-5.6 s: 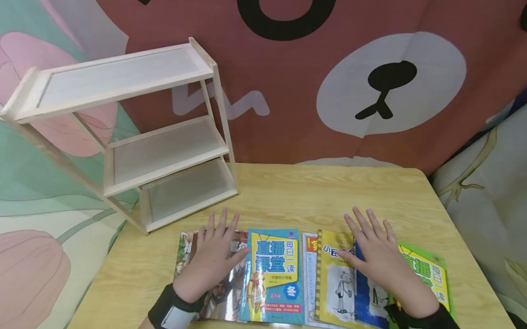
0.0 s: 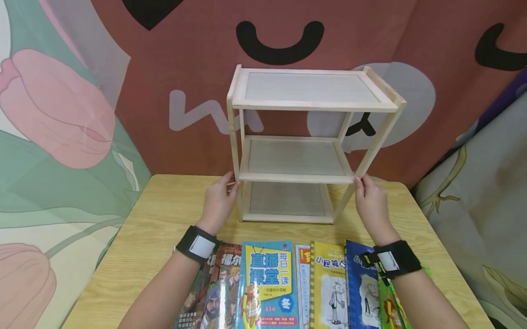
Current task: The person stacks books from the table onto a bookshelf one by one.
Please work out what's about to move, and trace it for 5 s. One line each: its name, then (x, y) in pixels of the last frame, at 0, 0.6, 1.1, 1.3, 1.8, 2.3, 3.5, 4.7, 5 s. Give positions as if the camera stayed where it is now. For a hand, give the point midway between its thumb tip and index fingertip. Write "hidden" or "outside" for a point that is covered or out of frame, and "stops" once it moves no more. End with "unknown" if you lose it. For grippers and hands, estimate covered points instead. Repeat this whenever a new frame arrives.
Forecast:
light blue book with yellow title panel: (268, 287) (268, 287) (268, 287) (268, 287) (268, 287) (265, 288) (275, 277) (285, 257) (283, 249)
left hand: (241, 178) (242, 182) (251, 220) (255, 249) (254, 283) (256, 284) (260, 266) (247, 256) (251, 259)
right hand: (359, 178) (358, 180) (353, 190) (329, 210) (267, 306) (260, 313) (288, 282) (315, 265) (317, 256)

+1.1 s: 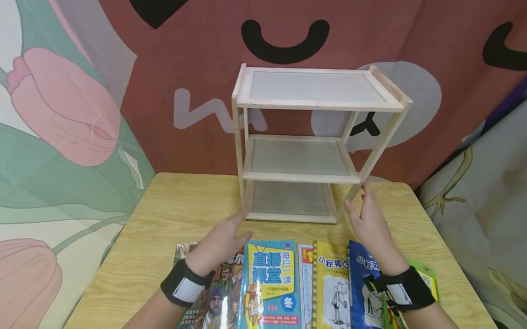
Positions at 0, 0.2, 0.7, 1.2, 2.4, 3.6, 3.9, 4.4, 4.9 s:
light blue book with yellow title panel: (270, 287) (270, 287) (270, 287) (267, 286) (278, 276) (289, 255) (286, 248) (293, 229) (310, 186)
left hand: (254, 218) (258, 248) (257, 282) (259, 282) (263, 265) (250, 255) (255, 258) (277, 231) (289, 200)
right hand: (357, 190) (333, 210) (269, 305) (262, 312) (291, 281) (319, 265) (321, 255) (330, 233) (348, 197)

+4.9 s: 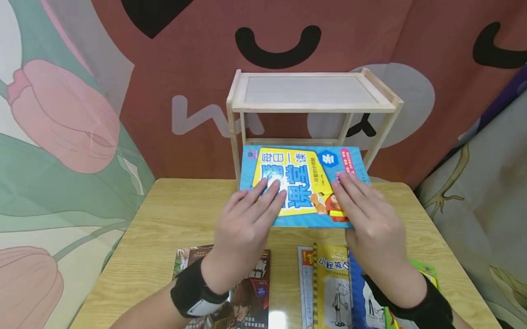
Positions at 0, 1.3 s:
light blue book with yellow title panel: (303, 186) (320, 99)
left hand: (284, 199) (298, 122)
right hand: (342, 196) (352, 109)

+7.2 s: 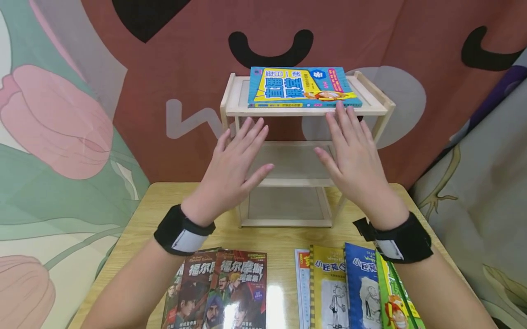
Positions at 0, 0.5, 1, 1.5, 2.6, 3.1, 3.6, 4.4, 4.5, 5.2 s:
dark red Sherlock Holmes book: (236, 295) (236, 295) (236, 295) (236, 295) (237, 293) (237, 291) (236, 290) (240, 286) (241, 285) (249, 278)
left hand: (273, 148) (264, 217) (241, 269) (224, 284) (222, 291) (220, 288) (225, 279) stops
right hand: (324, 132) (297, 190) (258, 250) (231, 292) (226, 305) (227, 314) (228, 311) (232, 312) (233, 309) (264, 283)

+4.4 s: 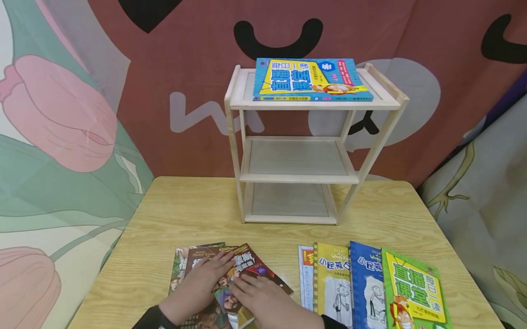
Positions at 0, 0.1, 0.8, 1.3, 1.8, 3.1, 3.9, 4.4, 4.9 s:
dark red Sherlock Holmes book: (243, 284) (244, 283) (252, 277) (254, 274) (247, 264) (270, 259) (296, 218) (299, 192) (298, 173)
left hand: (226, 275) (226, 275) (227, 274) (230, 269) (229, 265) (252, 263) (277, 220) (283, 195) (286, 178)
right hand: (235, 310) (236, 308) (267, 282) (273, 275) (265, 282) (297, 259) (323, 223) (321, 195) (319, 176)

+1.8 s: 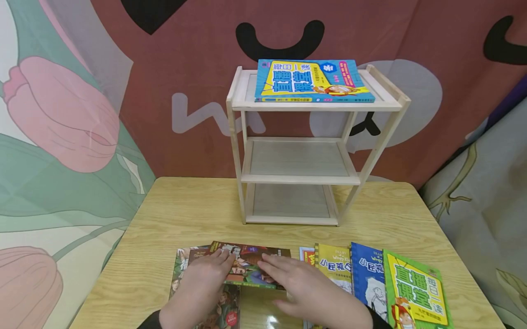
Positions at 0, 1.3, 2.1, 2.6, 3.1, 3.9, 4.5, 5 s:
dark red Sherlock Holmes book: (249, 265) (271, 259) (298, 219) (301, 193) (299, 174) (298, 177) (299, 177) (298, 170)
left hand: (230, 266) (254, 263) (279, 221) (284, 196) (287, 179) (284, 182) (290, 192) (289, 182)
right hand: (266, 283) (299, 260) (324, 224) (323, 196) (320, 177) (324, 185) (313, 191) (312, 183)

